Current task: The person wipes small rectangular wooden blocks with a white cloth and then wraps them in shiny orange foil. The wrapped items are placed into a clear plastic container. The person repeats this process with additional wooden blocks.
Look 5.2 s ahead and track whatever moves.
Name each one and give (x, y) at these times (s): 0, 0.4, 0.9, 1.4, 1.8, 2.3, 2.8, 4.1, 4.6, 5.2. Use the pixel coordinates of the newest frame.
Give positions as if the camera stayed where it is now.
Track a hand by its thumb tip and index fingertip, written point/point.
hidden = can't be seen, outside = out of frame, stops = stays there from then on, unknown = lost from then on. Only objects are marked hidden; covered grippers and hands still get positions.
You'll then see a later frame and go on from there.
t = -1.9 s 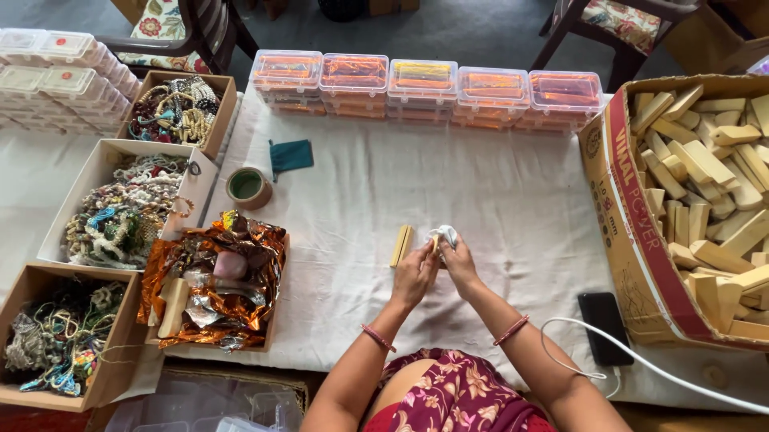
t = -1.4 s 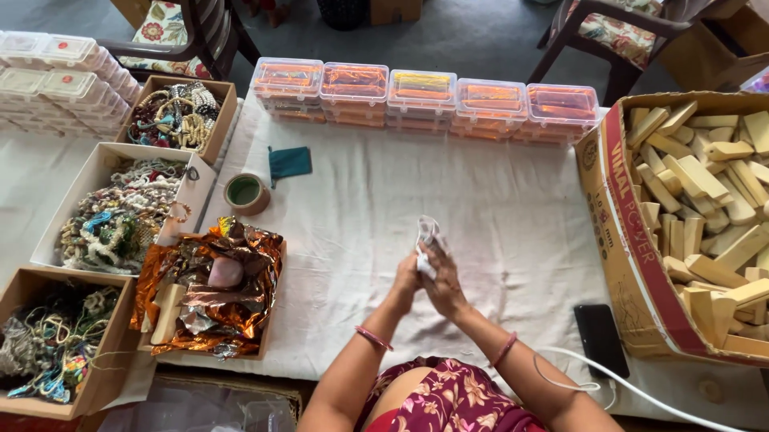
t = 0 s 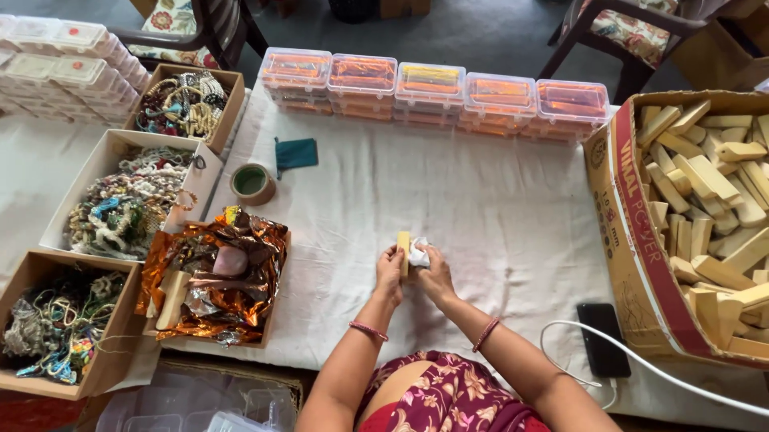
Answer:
white cloth: (419, 254) (435, 255) (425, 246) (419, 245) (420, 240) (423, 249) (437, 272) (444, 244) (453, 256) (443, 258)
grooved wooden block: (404, 252) (407, 251) (407, 256) hidden hidden hidden hidden hidden (424, 280) (408, 251)
plain wooden block: (421, 255) (419, 257) hidden hidden hidden hidden hidden (427, 296) (435, 255) (432, 276)
left hand: (402, 249)/(403, 244) (402, 247)/(407, 244) (403, 252)/(415, 255) (401, 254)/(418, 254) (402, 250)/(417, 249) (405, 250)/(422, 249) (437, 267)/(444, 267) (441, 252)/(449, 250) (435, 252)/(439, 251) (437, 264)/(431, 249)
right hand: (421, 268)/(420, 246) (423, 264)/(427, 244) (406, 273)/(414, 243) (394, 298)/(401, 259) (397, 284)/(404, 249) (417, 270)/(414, 259) (444, 247)/(445, 246) (449, 241)/(451, 232) (465, 229)/(464, 235) (446, 267)/(446, 251)

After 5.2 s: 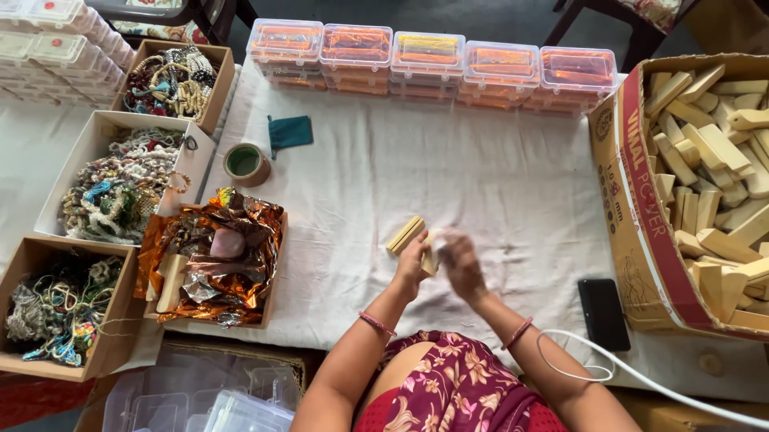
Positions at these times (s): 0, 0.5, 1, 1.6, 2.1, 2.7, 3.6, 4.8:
white cloth: (439, 242) (436, 232) (437, 253) (454, 237) (426, 236) (428, 258) (441, 236) (406, 256)
plain wooden block: (429, 260) (430, 246) (432, 232) (441, 229) (438, 229) (435, 229) hidden (428, 248)
left hand: (433, 249)/(428, 233) (402, 228)/(441, 227) (422, 234)/(420, 221) (415, 246)/(405, 218) (419, 232)/(432, 224) (430, 237)/(436, 217) (444, 243)/(446, 230) (396, 229)/(405, 213)
right hand: (442, 252)/(442, 235) (425, 250)/(428, 237) (430, 246)/(434, 240) (449, 228)/(448, 234) (420, 235)/(427, 207) (442, 240)/(438, 231) (456, 215)/(461, 200) (406, 270)/(402, 247)

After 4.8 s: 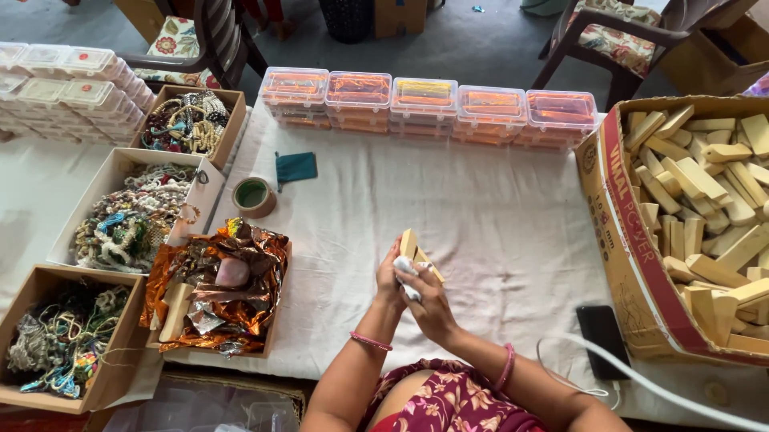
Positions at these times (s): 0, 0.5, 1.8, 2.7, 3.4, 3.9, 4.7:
white cloth: (407, 275) (413, 252) (421, 265) (420, 261) (427, 251) (418, 269) (427, 248)
grooved wooden block: (407, 245) hidden (401, 261) (407, 265) (409, 272) stops
plain wooden block: (428, 266) hidden (414, 254) (421, 246) (423, 250) (425, 253) (423, 270)
left hand: (397, 249)/(405, 234) (402, 255)/(410, 238) (402, 255)/(408, 252) (403, 260)/(412, 259) (403, 260)/(425, 260) stops
right hand: (407, 289)/(403, 266) (408, 274)/(407, 250) (428, 283)/(417, 265) (420, 280)/(418, 264) (407, 285)/(412, 256) (410, 302)/(409, 264) (411, 284)/(415, 248)

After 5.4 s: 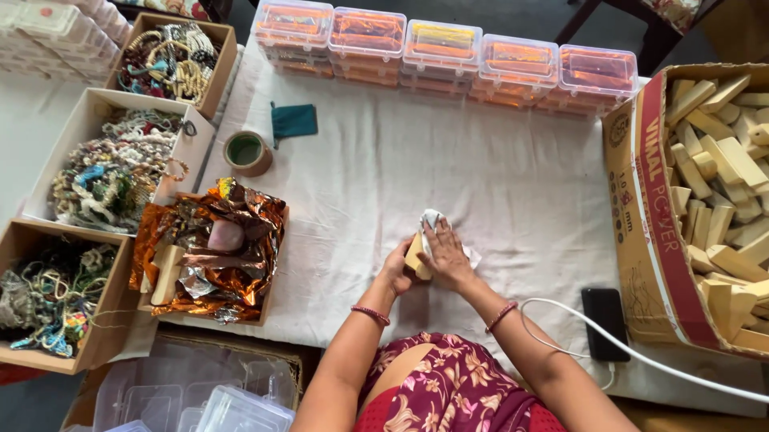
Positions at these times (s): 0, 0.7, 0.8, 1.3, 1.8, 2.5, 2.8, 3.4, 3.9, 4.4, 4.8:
white cloth: (435, 228) (432, 232) (428, 250) (439, 235) (434, 248) (438, 243) (436, 247) (445, 242) (443, 240) (453, 243) (418, 263)
grooved wooden block: (415, 253) (414, 257) (415, 257) (419, 257) (419, 257) (418, 257) (416, 253) (411, 240) (421, 238) (420, 241) (417, 248)
plain wooden block: (423, 269) (424, 273) (426, 232) (428, 233) (431, 234) (425, 234) (423, 234) (422, 256) (421, 249) (419, 242) (418, 236)
left hand: (411, 237)/(427, 241) (400, 233)/(428, 235) (401, 234)/(424, 239) (415, 241)/(430, 241) (411, 240)/(430, 242) (402, 239)/(417, 257) (409, 243)/(419, 244) (402, 236)/(408, 238) (432, 273)/(427, 256) (434, 264)/(440, 241) (407, 235)/(422, 224)
right hand: (414, 262)/(422, 226) (416, 265)/(417, 232) (411, 282)/(413, 244) (426, 270)/(425, 238) (420, 283)/(418, 247) (424, 275)/(422, 243) (427, 271)/(423, 244) (447, 258)/(446, 240) (446, 262)/(443, 240) (456, 262)/(452, 239) (427, 284)/(421, 270)

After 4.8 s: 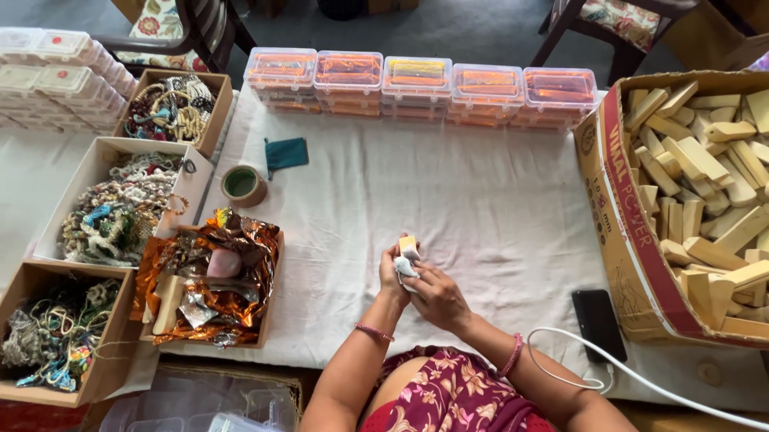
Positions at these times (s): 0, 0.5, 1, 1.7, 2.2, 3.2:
white cloth: (406, 269) (424, 228) (438, 246) (443, 251) (425, 237) (441, 268)
grooved wooden block: (406, 257) (401, 266) (406, 258) (412, 249) (409, 259) (403, 276)
plain wooden block: (407, 246) (424, 280) (427, 270) (430, 257) (428, 262) (424, 271)
left hand: (396, 246)/(410, 234) (402, 245)/(429, 241) (445, 260)/(446, 250) (413, 264)/(404, 238) (419, 247)/(424, 238) (416, 272)/(400, 265)
right hand: (416, 288)/(409, 275) (429, 248)/(424, 228) (448, 231)/(438, 234) (445, 254)/(438, 240) (424, 257)/(424, 228) (433, 278)/(438, 257)

